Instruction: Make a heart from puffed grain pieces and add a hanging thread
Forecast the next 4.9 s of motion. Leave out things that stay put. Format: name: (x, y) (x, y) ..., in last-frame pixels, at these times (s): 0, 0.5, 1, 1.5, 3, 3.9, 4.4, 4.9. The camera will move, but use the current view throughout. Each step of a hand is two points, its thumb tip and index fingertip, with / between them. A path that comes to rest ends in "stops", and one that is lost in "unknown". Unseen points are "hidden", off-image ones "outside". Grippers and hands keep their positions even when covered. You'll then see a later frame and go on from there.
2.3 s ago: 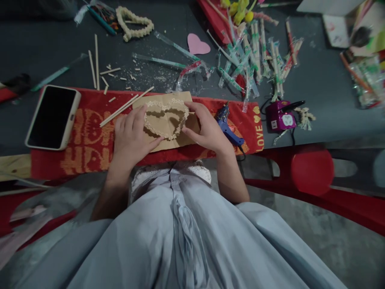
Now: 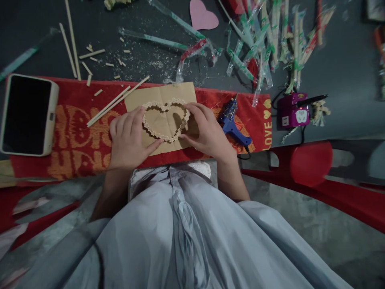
left hand: (164, 137)/(145, 108) (164, 137)/(144, 109) (165, 138)/(145, 109) (164, 137)/(144, 109) (165, 137)/(145, 109) (154, 133)/(141, 107) (134, 110)/(136, 105) (149, 107)/(146, 105)
right hand: (179, 136)/(178, 106) (181, 135)/(178, 107) (181, 135)/(177, 108) (181, 135)/(177, 109) (182, 134)/(178, 109) (187, 121)/(185, 99) (202, 99)/(196, 102) (179, 103)/(175, 100)

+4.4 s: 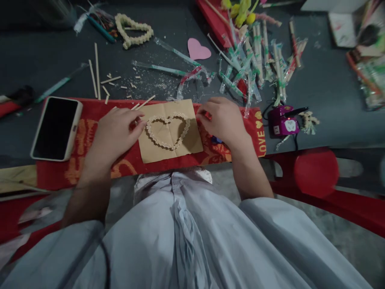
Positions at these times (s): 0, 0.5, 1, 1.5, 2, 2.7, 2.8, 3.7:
heart-shaped frame of small beige pieces: (168, 131) (167, 129) (170, 130) (171, 133) (172, 137) (186, 154) (188, 154) (213, 135)
left hand: (143, 122)/(144, 118) (154, 119)/(152, 118) (155, 118)/(155, 112) (159, 126)/(159, 117) (138, 127)/(146, 121) (157, 140)/(161, 135) (157, 140)/(161, 135) (141, 137)/(136, 137)
right hand: (200, 112)/(194, 114) (181, 116)/(177, 113) (186, 116)/(178, 110) (178, 126)/(171, 120) (180, 129)/(175, 128) (198, 148)/(188, 146) (202, 150)/(191, 147) (218, 133)/(208, 127)

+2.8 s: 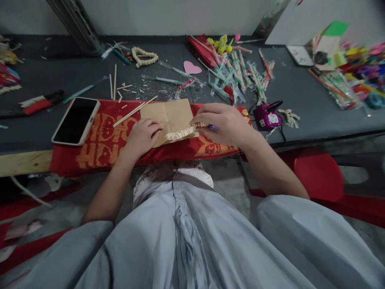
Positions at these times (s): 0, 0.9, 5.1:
heart-shaped frame of small beige pieces: (185, 131) (204, 111) (165, 86)
left hand: (159, 132)/(163, 130) (146, 130)/(141, 131) unknown
right hand: (196, 127)/(188, 127) (208, 110)/(200, 109) (172, 82)/(170, 87)

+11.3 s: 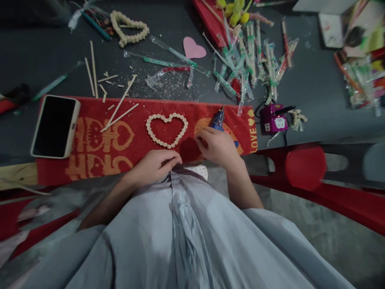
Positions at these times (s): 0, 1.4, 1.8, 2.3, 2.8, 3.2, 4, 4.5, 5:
left hand: (179, 159)/(178, 166) (162, 140)/(160, 141) (171, 132)/(169, 136) (173, 150)/(176, 149) (164, 121)/(166, 117) (166, 122)/(166, 118) (168, 122)/(168, 117) (168, 116)/(166, 119) (166, 120)/(164, 123)
right hand: (198, 139)/(195, 142) (176, 132)/(173, 134) (176, 137)/(174, 136) (186, 144)/(186, 147) (190, 133)/(191, 138) (181, 122)/(179, 122) (196, 133)/(193, 135) (187, 132)/(190, 136) (177, 130)/(183, 132)

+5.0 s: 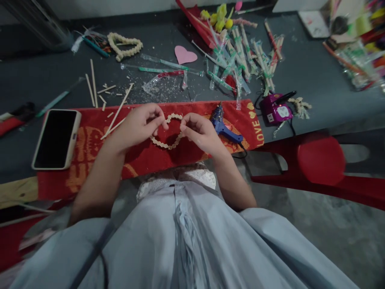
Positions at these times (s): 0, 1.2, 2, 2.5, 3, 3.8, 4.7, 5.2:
left hand: (164, 120)/(163, 123) (164, 115)/(163, 117) (172, 118)/(170, 115) (170, 116)/(169, 113) (170, 116)/(169, 114) (169, 116)/(167, 113) (157, 112)/(159, 108) (157, 113)/(159, 108)
right hand: (175, 126)/(183, 129) (186, 134)/(186, 138) (195, 135)/(192, 136) (185, 118)/(185, 120) (185, 117)/(188, 123) (194, 106)/(189, 115) (179, 117)/(182, 128) (197, 104)/(183, 118)

